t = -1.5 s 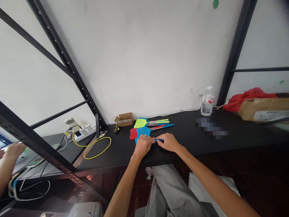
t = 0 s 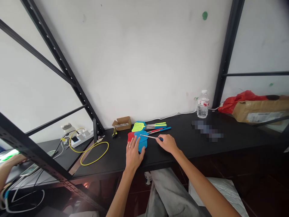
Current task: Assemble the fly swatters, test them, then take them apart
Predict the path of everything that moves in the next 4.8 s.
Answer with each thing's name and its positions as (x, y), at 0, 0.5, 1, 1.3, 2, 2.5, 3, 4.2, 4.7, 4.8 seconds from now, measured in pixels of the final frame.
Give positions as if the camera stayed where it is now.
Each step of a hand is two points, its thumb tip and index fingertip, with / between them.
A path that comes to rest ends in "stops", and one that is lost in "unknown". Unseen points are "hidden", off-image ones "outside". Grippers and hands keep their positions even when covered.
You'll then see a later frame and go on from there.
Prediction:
blue fly swatter head: (142, 146) (156, 156) (152, 141) (144, 131) (139, 134) (135, 132) (134, 132) (130, 133) stops
metal swatter rod with blue grip: (153, 137) (154, 136) (156, 130) (156, 128) (156, 130) (154, 133) (152, 135) (152, 138) stops
left hand: (144, 147)/(142, 138) (159, 170)/(161, 159) (150, 145)/(152, 141) (141, 134)/(140, 133) (138, 134)/(132, 133) (132, 135)/(128, 137) (132, 135)/(128, 138) (131, 133)/(131, 135) (137, 132)/(141, 133) (137, 132)/(141, 133)
right hand: (157, 138)/(158, 140) (158, 137)/(159, 140) (163, 131)/(161, 137) (163, 131)/(161, 137) (160, 134)/(161, 136) (161, 138)/(159, 136) (161, 139)/(158, 138) stops

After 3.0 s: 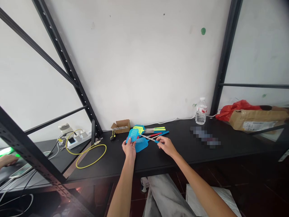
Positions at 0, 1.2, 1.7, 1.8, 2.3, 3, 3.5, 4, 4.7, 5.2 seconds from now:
blue fly swatter head: (133, 135) (129, 136) (128, 134) (128, 135) (126, 135) (121, 140) (120, 140) (122, 137) stops
left hand: (131, 138)/(126, 141) (130, 136)/(130, 138) (136, 136)/(140, 136) (136, 135)/(140, 136) (134, 135)/(138, 137) (128, 136)/(132, 136) (128, 136)/(132, 136) (130, 136)/(134, 137) stops
right hand: (159, 144)/(157, 143) (158, 145)/(156, 145) (159, 145)/(155, 144) (158, 145)/(155, 144) (158, 146)/(157, 143) (158, 140)/(158, 139) stops

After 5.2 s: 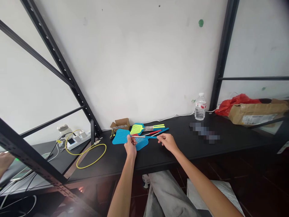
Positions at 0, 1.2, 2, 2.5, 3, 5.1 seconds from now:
blue fly swatter head: (121, 137) (124, 135) (125, 135) (125, 135) (128, 136) hidden
bunch of blue, green and red fly swatters: (144, 132) (144, 132) (144, 132) (144, 132) (144, 132) (144, 140)
left hand: (129, 135)/(134, 135) (132, 135)/(138, 136) (134, 135)/(139, 142) (134, 135)/(138, 144) (139, 135)/(143, 141) (141, 139)/(144, 138)

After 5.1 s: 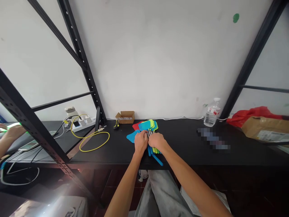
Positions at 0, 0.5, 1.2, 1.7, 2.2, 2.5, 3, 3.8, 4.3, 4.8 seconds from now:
bunch of blue, green and red fly swatters: (149, 135) (146, 136) (145, 135) (146, 134) (146, 133) (146, 134) (145, 134) (138, 134) stops
lime green telescopic fly swatter: hidden hidden hidden hidden (154, 136) (153, 136) (151, 138) (159, 135) (163, 130) (162, 137)
left hand: (145, 133)/(149, 133) (139, 136)/(141, 134) (138, 137)/(138, 133) (145, 138)/(143, 132) (157, 146)/(154, 139) (156, 146)/(154, 139) (151, 147)/(151, 140) (141, 149)/(144, 142) (160, 138)/(159, 134) (164, 138)/(164, 140)

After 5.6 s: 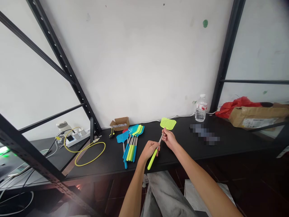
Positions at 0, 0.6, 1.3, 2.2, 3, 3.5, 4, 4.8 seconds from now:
lime green telescopic fly swatter: (160, 142) (157, 148) (155, 146) (155, 143) (157, 140) stops
right hand: (164, 126)/(163, 132) (162, 128)/(161, 133) (156, 134)/(156, 139) (157, 133)/(156, 138) (156, 134)/(156, 139) (157, 134)/(156, 139) (159, 131)/(158, 137) (160, 131)/(160, 135)

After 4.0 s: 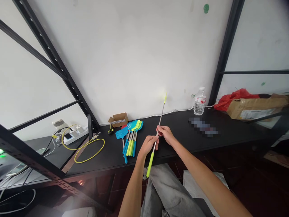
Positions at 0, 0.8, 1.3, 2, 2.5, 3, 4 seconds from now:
lime green telescopic fly swatter: (158, 133) (158, 134) (162, 129) (164, 124) (165, 125) (163, 125) (163, 127)
left hand: (159, 136)/(159, 145) (160, 137)/(159, 146) (157, 138)/(158, 142) (145, 133)/(146, 132) (148, 135)/(148, 133) (148, 135)/(148, 133) (151, 136)/(151, 134)
right hand: (158, 126)/(157, 131) (159, 125)/(159, 129) (166, 121)/(164, 123) (171, 119)/(166, 122) (168, 120)/(165, 125) (162, 123)/(158, 127) (155, 131)/(151, 134)

